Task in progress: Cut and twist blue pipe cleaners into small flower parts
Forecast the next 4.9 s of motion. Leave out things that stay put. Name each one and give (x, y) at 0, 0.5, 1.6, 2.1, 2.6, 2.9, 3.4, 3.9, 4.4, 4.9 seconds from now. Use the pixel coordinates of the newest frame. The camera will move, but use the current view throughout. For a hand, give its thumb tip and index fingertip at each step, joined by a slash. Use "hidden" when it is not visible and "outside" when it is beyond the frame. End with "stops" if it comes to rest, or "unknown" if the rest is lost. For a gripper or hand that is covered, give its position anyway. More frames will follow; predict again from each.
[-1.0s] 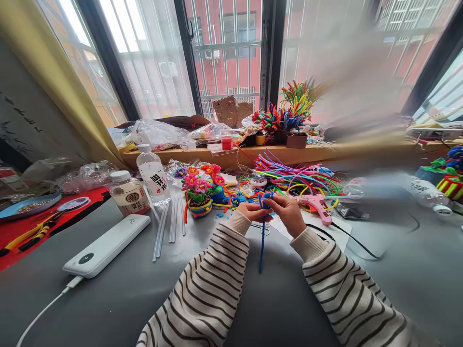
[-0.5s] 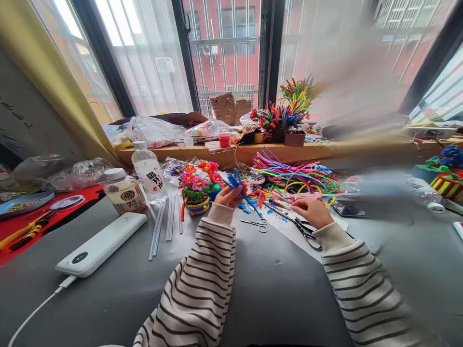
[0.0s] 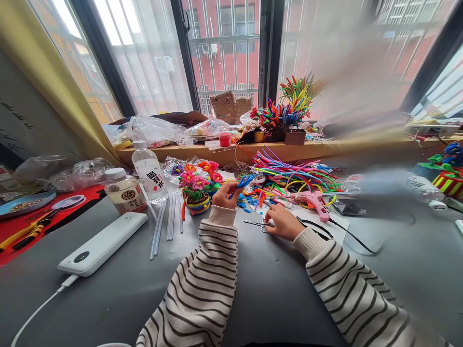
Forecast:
blue pipe cleaner bundle: (243, 183) (250, 192) (255, 195) (257, 196) (257, 197) (257, 197) (257, 196) (253, 190) (251, 194) (253, 200)
small silver scissors: (260, 225) (280, 211) (278, 207) (277, 207) (275, 208) (275, 208) (275, 207) (278, 202) (268, 216) (271, 217)
left hand: (243, 189)/(240, 184) (247, 192)/(246, 193) (251, 193)/(250, 195) (253, 195)/(251, 196) (253, 195)/(252, 198) (254, 195)/(252, 197) (252, 195)/(252, 197) (248, 191)/(247, 191) (251, 194)/(251, 191) (252, 201)/(250, 196)
right hand: (268, 227)/(267, 223) (277, 219)/(278, 218) (270, 216)/(278, 211) (269, 219)/(277, 215) (268, 219)/(279, 217) (269, 218)/(279, 218) (270, 217)/(280, 219) (273, 210)/(280, 216) (271, 222)/(275, 223) (275, 221)/(275, 222)

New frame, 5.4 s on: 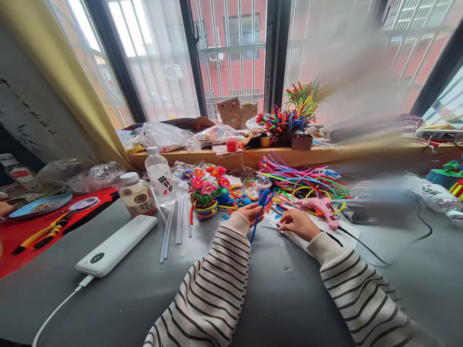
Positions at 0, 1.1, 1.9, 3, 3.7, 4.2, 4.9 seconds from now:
blue pipe cleaner bundle: (260, 207) (266, 213) (258, 205) (266, 215) (269, 216) (277, 208) (277, 228)
left hand: (261, 208)/(258, 205) (267, 207)/(263, 209) (254, 196)/(250, 198) (269, 208)/(266, 207) (264, 202)/(262, 204) (266, 207)/(266, 208) (272, 214)/(271, 213)
right hand: (280, 228)/(280, 226) (274, 204)/(277, 208) (272, 208)/(265, 211) (268, 218)/(269, 224) (270, 214)/(272, 220) (279, 203)/(277, 206) (276, 224)/(280, 231)

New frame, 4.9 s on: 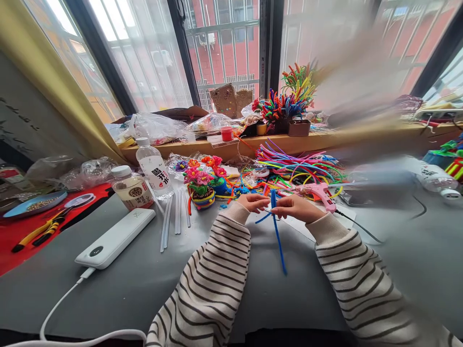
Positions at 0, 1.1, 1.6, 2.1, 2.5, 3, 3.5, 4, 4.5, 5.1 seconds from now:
blue pipe cleaner bundle: (274, 214) (269, 206) (265, 202) (263, 198) (266, 205) (270, 202) (271, 204) (272, 198) (273, 202) (267, 210)
left hand: (269, 201)/(268, 200) (270, 202)/(266, 202) (265, 198)/(261, 197) (261, 192)/(257, 191) (268, 203)/(265, 202) (267, 202)/(266, 203) (264, 205)/(264, 204) (269, 206)/(267, 204) (265, 196)/(266, 200) (265, 196)/(261, 195)
right hand: (273, 210)/(277, 217) (273, 204)/(272, 204) (275, 200)/(275, 200) (269, 202)/(269, 205) (270, 205)/(269, 205) (273, 201)/(271, 202) (270, 200)/(271, 202) (273, 193)/(273, 194) (272, 199)/(274, 201) (266, 206)/(267, 208)

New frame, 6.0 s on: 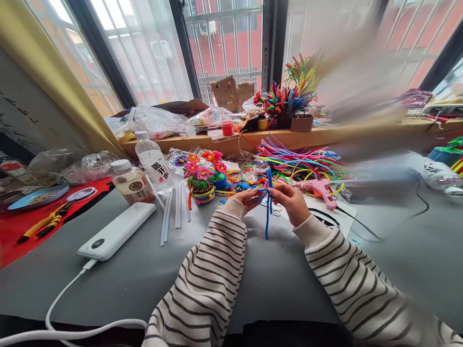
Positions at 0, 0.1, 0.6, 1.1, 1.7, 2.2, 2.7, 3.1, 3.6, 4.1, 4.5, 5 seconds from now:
blue pipe cleaner bundle: (268, 196) (268, 195) (267, 198) (265, 204) (268, 208) (269, 207) (268, 206) (269, 204) (269, 207) (266, 205) (270, 208) (269, 210)
left hand: (256, 191)/(257, 189) (256, 191)/(257, 189) (261, 187)/(265, 191) (265, 194)/(263, 194) (271, 200)/(269, 199) (272, 200)/(269, 199) (270, 199)/(269, 197) (270, 198)/(270, 197) (273, 201)/(270, 198) (271, 197)/(269, 197) (273, 203)/(271, 201) (273, 205)/(270, 204)
right hand: (271, 190)/(271, 192) (271, 190)/(271, 191) (269, 193)/(269, 195) (265, 199)/(266, 201) (270, 194)/(270, 195) (272, 193)/(272, 193) (275, 187)/(276, 192) (276, 185)/(273, 193) (271, 191)/(274, 194) (273, 188)/(276, 195) (272, 191)/(274, 186) (272, 194)/(274, 188)

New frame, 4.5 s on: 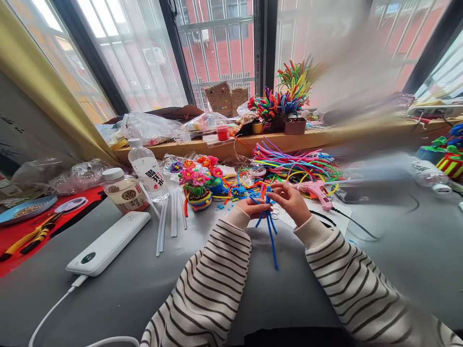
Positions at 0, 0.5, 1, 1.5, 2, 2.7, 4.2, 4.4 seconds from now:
blue pipe cleaner bundle: (268, 212) (267, 214) (266, 210) (265, 211) (265, 210) (265, 209) (262, 203) (262, 202)
left hand: (271, 207)/(269, 205) (271, 209)/(267, 208) (270, 205)/(264, 203) (271, 205)/(264, 205) (271, 206)/(264, 204) (269, 203)/(264, 202) (262, 196)/(259, 194) (261, 193)/(258, 191)
right hand: (270, 195)/(271, 189) (270, 198)/(271, 192) (266, 200)/(267, 200) (268, 200)/(266, 201) (268, 200)/(269, 202) (269, 197)/(272, 200) (264, 201)/(261, 199) (265, 200)/(263, 200)

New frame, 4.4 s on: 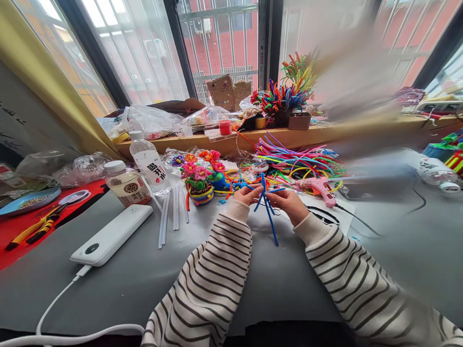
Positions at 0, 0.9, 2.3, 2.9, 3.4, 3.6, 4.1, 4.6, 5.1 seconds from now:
blue pipe cleaner bundle: (264, 198) (273, 194) (268, 195) (269, 198) (266, 205) (266, 208) (268, 203) (272, 194) (272, 193)
left hand: (263, 188)/(260, 186) (264, 190)/(261, 190) (258, 189)/(259, 186) (252, 183)/(256, 185) (259, 193)/(257, 190) (262, 193)/(259, 192) (260, 186)/(260, 187) (266, 195)/(262, 195) (268, 195)/(268, 192)
right hand: (267, 195)/(265, 196) (272, 189)/(272, 190) (267, 195)/(267, 195) (269, 197)/(267, 199) (265, 206)/(267, 209) (265, 210)/(267, 213) (267, 203)/(268, 206) (273, 190)/(273, 195) (277, 187)/(275, 189)

